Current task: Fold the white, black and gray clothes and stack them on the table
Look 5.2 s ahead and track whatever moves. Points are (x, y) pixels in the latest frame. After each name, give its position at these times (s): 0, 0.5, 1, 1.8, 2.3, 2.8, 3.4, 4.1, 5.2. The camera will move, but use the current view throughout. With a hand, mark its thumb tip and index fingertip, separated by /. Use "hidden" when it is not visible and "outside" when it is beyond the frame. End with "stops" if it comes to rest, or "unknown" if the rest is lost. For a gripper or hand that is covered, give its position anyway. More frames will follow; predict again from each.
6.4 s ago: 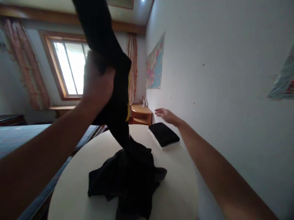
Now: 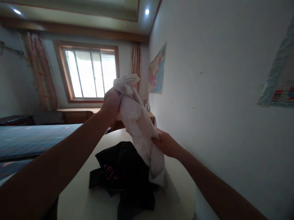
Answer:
white T-shirt: (140, 125) (131, 100) (132, 155) (126, 162) stops
white shirt: hidden hidden (161, 144) (164, 140) (165, 146) (169, 163) (169, 168) (162, 152) (141, 112)
right hand: (152, 137)/(152, 134) (161, 92)/(158, 90) (152, 135)/(148, 132) (173, 128)/(174, 126) unknown

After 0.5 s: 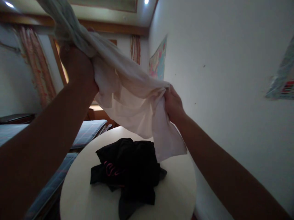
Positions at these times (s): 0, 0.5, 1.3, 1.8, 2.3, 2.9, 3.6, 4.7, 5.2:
white T-shirt: (129, 95) (131, 153) (125, 160) stops
white shirt: hidden (162, 141) (164, 136) (166, 142) (170, 161) (170, 166) (163, 149) (140, 107) (119, 133)
right hand: (162, 85)/(158, 84) (153, 131)/(148, 128) (174, 124)/(175, 123) unknown

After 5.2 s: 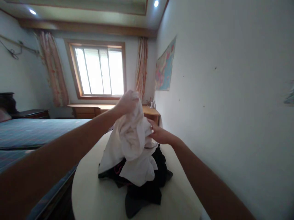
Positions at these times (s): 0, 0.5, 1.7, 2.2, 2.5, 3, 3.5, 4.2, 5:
black T-shirt with pink print: (120, 170) (120, 170) (120, 170) (120, 170) (120, 170) (120, 170) (120, 170) (101, 154) (114, 139)
dark gray garment: (137, 200) (137, 200) (137, 200) (137, 200) (137, 200) (137, 200) (137, 200) (95, 171) (94, 139)
white T-shirt: (140, 169) (140, 169) hidden hidden hidden (147, 143) hidden hidden hidden
white shirt: (129, 131) (135, 154) (139, 169) (130, 165) (135, 161) (124, 145) (141, 162) (128, 151) (113, 128)
left hand: (140, 99)/(138, 96) (137, 140)/(140, 133) (142, 144)/(143, 143) unknown
right hand: (147, 136)/(145, 120) (150, 148)/(149, 136) (151, 192)/(151, 165) (143, 178)/(150, 148) (144, 162)/(142, 151) (144, 166)/(146, 156) (149, 181)/(147, 162) (143, 177)/(138, 156) (145, 153)/(147, 148)

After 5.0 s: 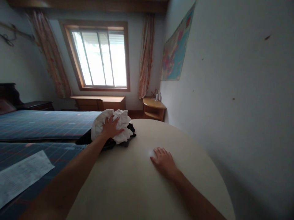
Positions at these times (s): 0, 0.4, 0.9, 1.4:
black T-shirt with pink print: (113, 141) (106, 143) stops
dark gray garment: (87, 139) (89, 152) stops
left hand: (122, 129)/(118, 118) (130, 128)/(128, 121) (145, 161)/(146, 153) (147, 161)/(147, 151)

